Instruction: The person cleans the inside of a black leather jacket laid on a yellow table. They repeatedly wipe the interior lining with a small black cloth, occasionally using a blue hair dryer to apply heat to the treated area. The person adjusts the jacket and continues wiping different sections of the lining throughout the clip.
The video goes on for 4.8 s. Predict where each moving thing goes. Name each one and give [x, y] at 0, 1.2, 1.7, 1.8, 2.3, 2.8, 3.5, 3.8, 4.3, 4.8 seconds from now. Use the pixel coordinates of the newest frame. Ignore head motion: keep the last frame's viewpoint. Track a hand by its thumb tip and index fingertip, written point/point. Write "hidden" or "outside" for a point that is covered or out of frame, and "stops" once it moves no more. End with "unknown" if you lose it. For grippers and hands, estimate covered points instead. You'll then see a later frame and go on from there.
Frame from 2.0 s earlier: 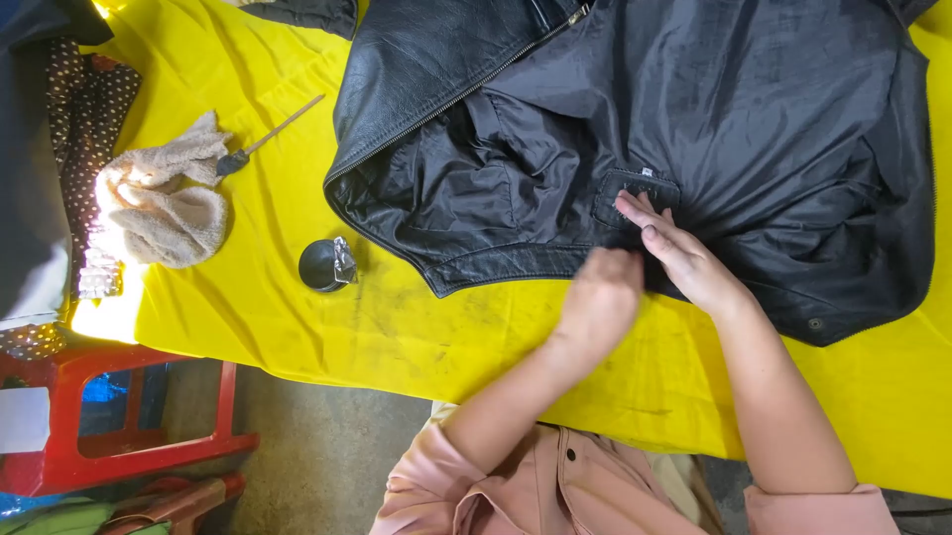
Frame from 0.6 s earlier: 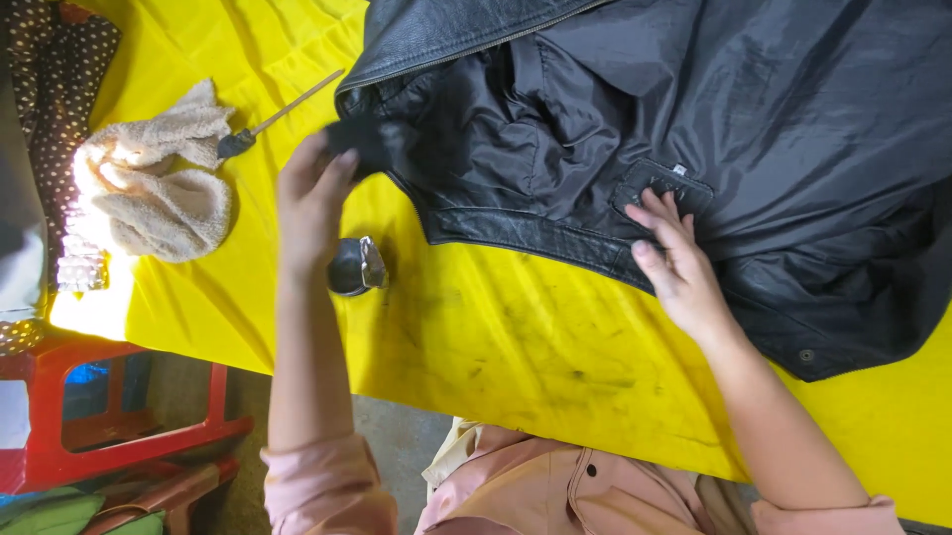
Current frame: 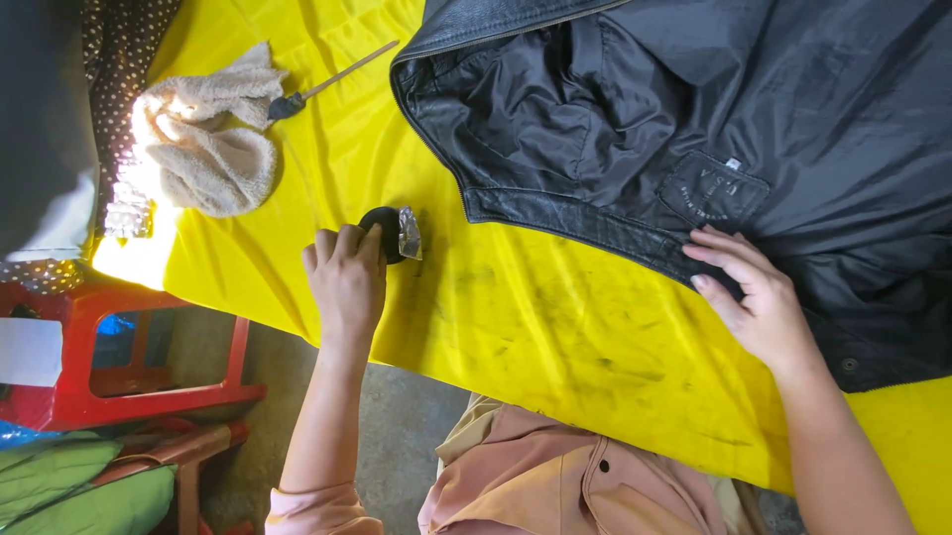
small black sponge pad: [372, 227] [357, 277] [371, 213] [379, 214] [401, 213] [394, 222] [485, 246] [616, 248] [610, 223] [629, 224]
round polish tin with foil: [391, 235] [392, 258] [401, 220] stops
left hand: [375, 247]/[374, 225] [345, 279]/[353, 280] [373, 224]/[366, 206] [386, 227]/[380, 204] [409, 249]/[406, 210] [406, 243]/[404, 212] [464, 247]/[476, 237] [609, 259]/[617, 243] [601, 251]/[618, 226] [631, 254]/[641, 238]
right hand: [700, 277]/[687, 251] [704, 287]/[691, 251] [704, 290]/[689, 253] [703, 288]/[690, 252] [701, 290]/[688, 254] [703, 290]/[689, 254] [746, 278]/[734, 249] [834, 292]/[823, 276] [791, 306]/[785, 275] [781, 310]/[780, 271]

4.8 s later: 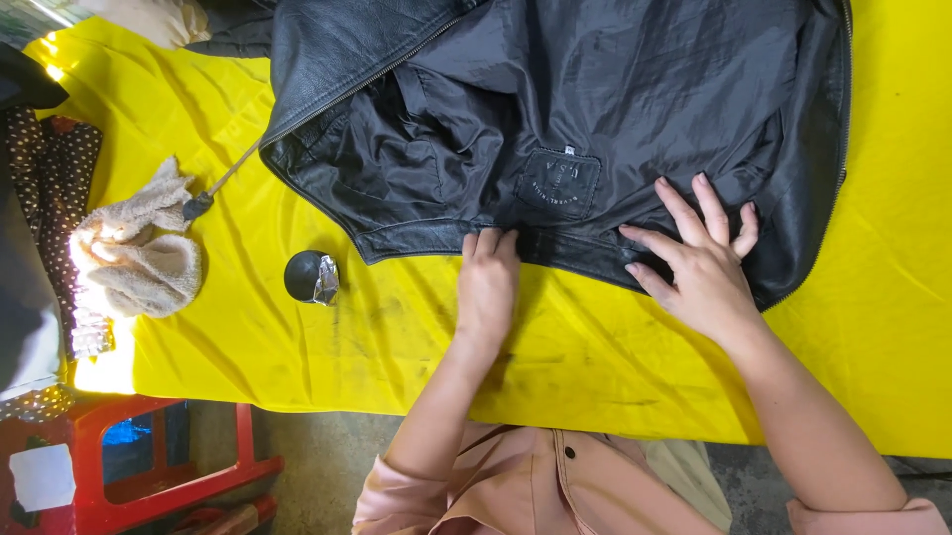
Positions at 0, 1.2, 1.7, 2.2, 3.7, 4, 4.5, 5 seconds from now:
small black sponge pad: [498, 227] [563, 237] [548, 263] [513, 256] [589, 240] [554, 237] [542, 221] [537, 226]
left hand: [508, 253]/[514, 236] [571, 263]/[581, 256] [550, 283]/[563, 270] [515, 275]/[532, 260] [595, 267]/[606, 256] [563, 261]/[576, 244] [557, 252]/[559, 245] [550, 256]/[552, 245]
right hand: [635, 270]/[625, 235] [636, 263]/[625, 234] [625, 281]/[626, 229] [623, 286]/[624, 230] [625, 288]/[627, 222] [622, 287]/[614, 232] [616, 282]/[619, 213] [618, 282]/[625, 209]

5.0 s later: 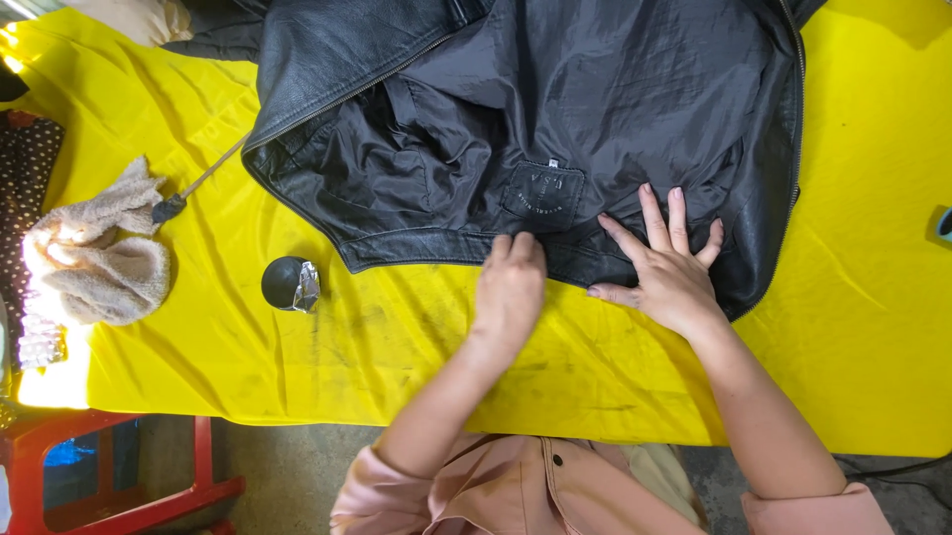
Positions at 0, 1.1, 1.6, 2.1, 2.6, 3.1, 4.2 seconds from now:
small black sponge pad: [522, 235] [460, 247] [441, 256] [348, 249] [488, 164] [458, 153] [416, 382]
left hand: [534, 264]/[536, 254] [467, 264]/[481, 251] [448, 269]/[460, 257] [353, 249]/[345, 239] [496, 192]/[491, 172] [470, 162]/[459, 132] [410, 390]/[416, 373]
right hand: [598, 289]/[604, 220] [595, 289]/[599, 220] [590, 291]/[594, 222] [702, 255]/[700, 241] [732, 219]/[753, 206] [762, 273]/[780, 263] [736, 321]/[831, 308]

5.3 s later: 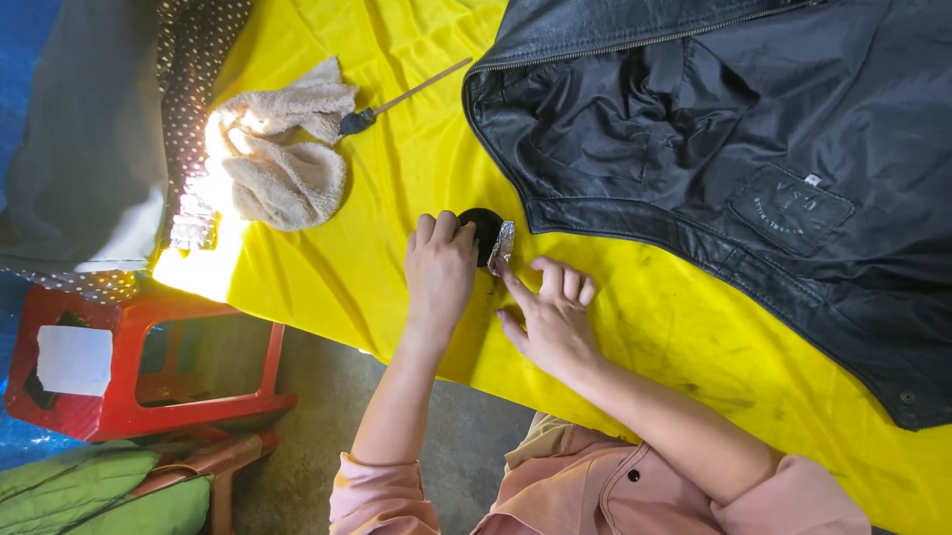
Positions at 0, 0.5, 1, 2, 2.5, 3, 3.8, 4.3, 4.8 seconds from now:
black leather jacket: [788, 137] [788, 137] [788, 137] [798, 150] [806, 152] [827, 159] stops
small black sponge pad: [470, 233] [477, 235] [588, 278] [786, 320] [898, 353] [853, 328] [939, 379] [916, 387] [885, 394]
left hand: [465, 239]/[471, 228] [467, 239]/[471, 237] [580, 269]/[589, 267] [776, 321]/[785, 311] [885, 365]/[904, 341] [842, 355]/[866, 341] [927, 406]/[951, 394] [901, 414]/[929, 397] [840, 417]/[907, 402]
right hand: [506, 314]/[503, 269] [504, 317]/[504, 269] [836, 349]/[850, 321] [912, 378]/[934, 349] [885, 389]/[920, 317] [936, 423]/outside [922, 422]/outside [919, 421]/[950, 356] [914, 426]/[949, 351]

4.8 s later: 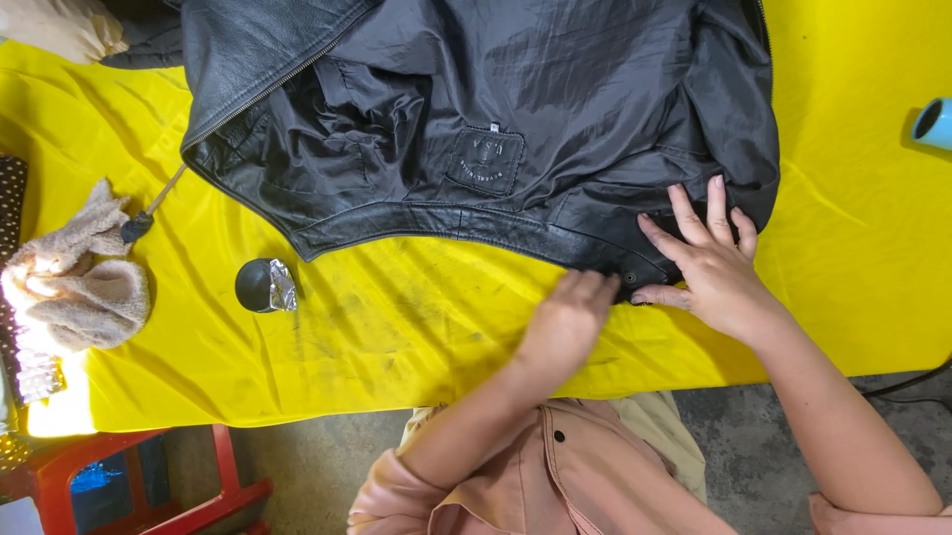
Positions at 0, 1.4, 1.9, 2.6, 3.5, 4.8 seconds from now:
small black sponge pad: [604, 279] [651, 273] [607, 276] [198, 304] [254, 291] [660, 276]
round polish tin with foil: [265, 285] [265, 285] [265, 285] [265, 285] [275, 290] [295, 302]
left hand: [583, 313]/[618, 280] [655, 288]/[670, 278] [605, 289]/[627, 278] [199, 310]/[190, 295] [244, 295]/[258, 290] [654, 289]/[677, 280]
right hand: [637, 297]/[641, 222] [651, 313]/[673, 236] [649, 308]/[670, 234] [653, 313]/[673, 235] [651, 309]/[680, 228] [706, 277]/[707, 221]

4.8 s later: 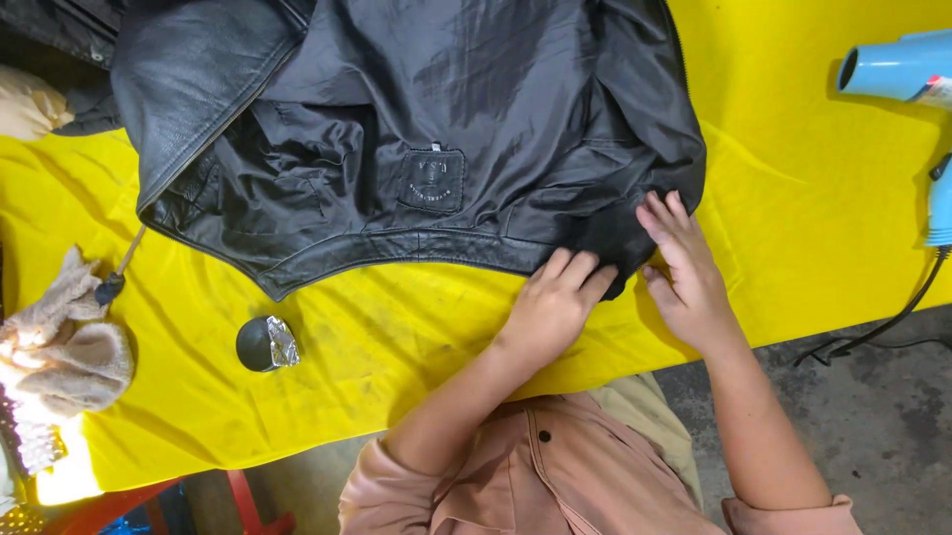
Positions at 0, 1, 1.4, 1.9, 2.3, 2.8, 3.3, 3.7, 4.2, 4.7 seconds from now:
small black sponge pad: [598, 272] [536, 249] [544, 246] [510, 267] [532, 248] [531, 238] [468, 257] [496, 251] [559, 256] [461, 235]
left hand: [595, 285]/[614, 274] [549, 279]/[561, 261] [551, 270]/[563, 261] [516, 292]/[532, 272] [541, 278]/[558, 262] [532, 270]/[554, 242] [471, 283]/[472, 254] [501, 283]/[506, 249] [565, 286]/[580, 261] [469, 252]/[476, 230]
right hand: [646, 265]/[635, 211] [654, 266]/[636, 208] [650, 266]/[636, 208] [622, 283]/[623, 214] [633, 275]/[625, 217] [653, 261]/[647, 228] [635, 228]/[654, 196] [620, 251]/[638, 208] [626, 261]/[644, 203] [626, 262]/[642, 206]

